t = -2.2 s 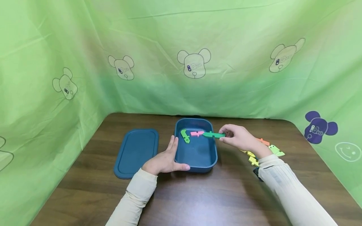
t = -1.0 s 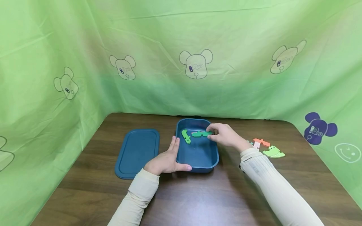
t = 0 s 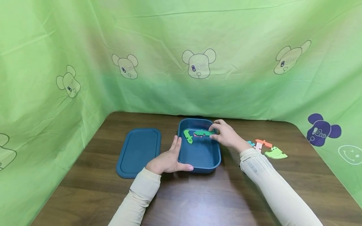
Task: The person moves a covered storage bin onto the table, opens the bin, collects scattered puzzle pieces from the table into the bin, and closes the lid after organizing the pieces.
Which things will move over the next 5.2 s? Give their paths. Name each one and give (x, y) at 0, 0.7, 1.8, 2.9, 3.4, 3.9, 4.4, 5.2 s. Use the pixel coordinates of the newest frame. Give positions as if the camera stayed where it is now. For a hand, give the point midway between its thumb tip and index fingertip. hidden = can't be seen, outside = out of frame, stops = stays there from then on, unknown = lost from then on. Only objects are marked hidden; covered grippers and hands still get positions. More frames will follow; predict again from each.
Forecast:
dark green puzzle piece: (204, 133) (205, 135) (203, 143) stops
pale pink puzzle piece: (259, 146) (259, 146) (259, 146) (259, 146) (260, 150) (260, 148) (260, 145) (244, 141)
right hand: (219, 134) (219, 135) (234, 134) (269, 149) (272, 151) (273, 150) (270, 148) (257, 143)

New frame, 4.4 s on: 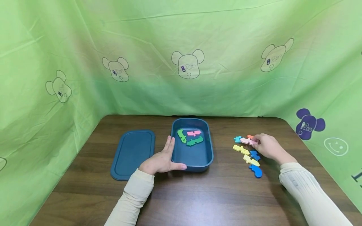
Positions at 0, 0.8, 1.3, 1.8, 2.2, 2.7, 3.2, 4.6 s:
pale pink puzzle piece: (249, 141) (234, 138) (226, 138) (219, 138) (214, 138) (208, 139) (203, 141) (198, 148)
right hand: (261, 144) (247, 140) (239, 139) (232, 139) (227, 140) (221, 141) (216, 142) (210, 141)

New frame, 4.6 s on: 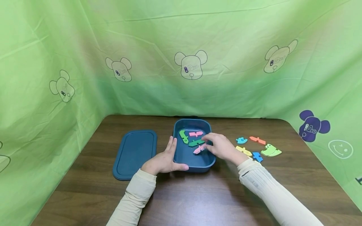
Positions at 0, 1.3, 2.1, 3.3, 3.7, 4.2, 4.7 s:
orange puzzle piece: (258, 140) (259, 140) (258, 140) (252, 135) (245, 131) (237, 132) (232, 133)
right hand: (212, 142) (273, 140) (274, 145) (267, 136) (261, 133) (253, 134) (248, 135)

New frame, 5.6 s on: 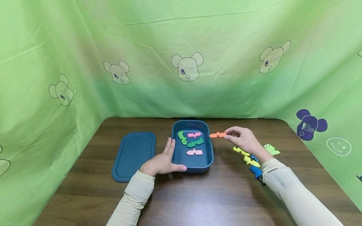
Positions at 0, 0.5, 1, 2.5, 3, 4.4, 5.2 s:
orange puzzle piece: (218, 135) (212, 139) (209, 142) (199, 156) (198, 156) (193, 162) (193, 162)
right hand: (235, 136) (228, 139) (225, 142) (215, 155) (214, 155) (250, 144) (269, 159)

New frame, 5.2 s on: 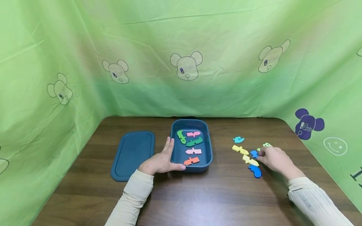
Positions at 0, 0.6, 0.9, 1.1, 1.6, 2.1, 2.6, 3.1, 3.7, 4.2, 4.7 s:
small blue puzzle piece: (255, 154) (256, 155) (255, 156) (255, 156) (254, 153) (252, 152) (250, 149) (244, 145) (237, 142) (231, 141) (224, 139)
right hand: (267, 158) (272, 160) (272, 160) (273, 159) (272, 158) (270, 157) (266, 153) (260, 150) (253, 148) (247, 145) (240, 143)

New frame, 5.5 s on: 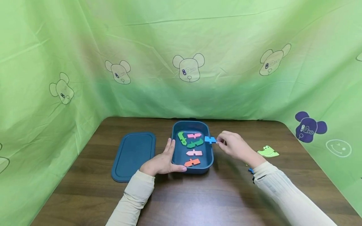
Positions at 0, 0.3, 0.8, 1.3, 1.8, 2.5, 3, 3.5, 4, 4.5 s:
small blue puzzle piece: (211, 139) (205, 139) (194, 139) (187, 139) (183, 139) (182, 139) (182, 148) stops
right hand: (227, 143) (221, 142) (210, 142) (203, 142) (199, 142) (199, 143) (201, 144) (221, 138) (247, 135) (254, 142)

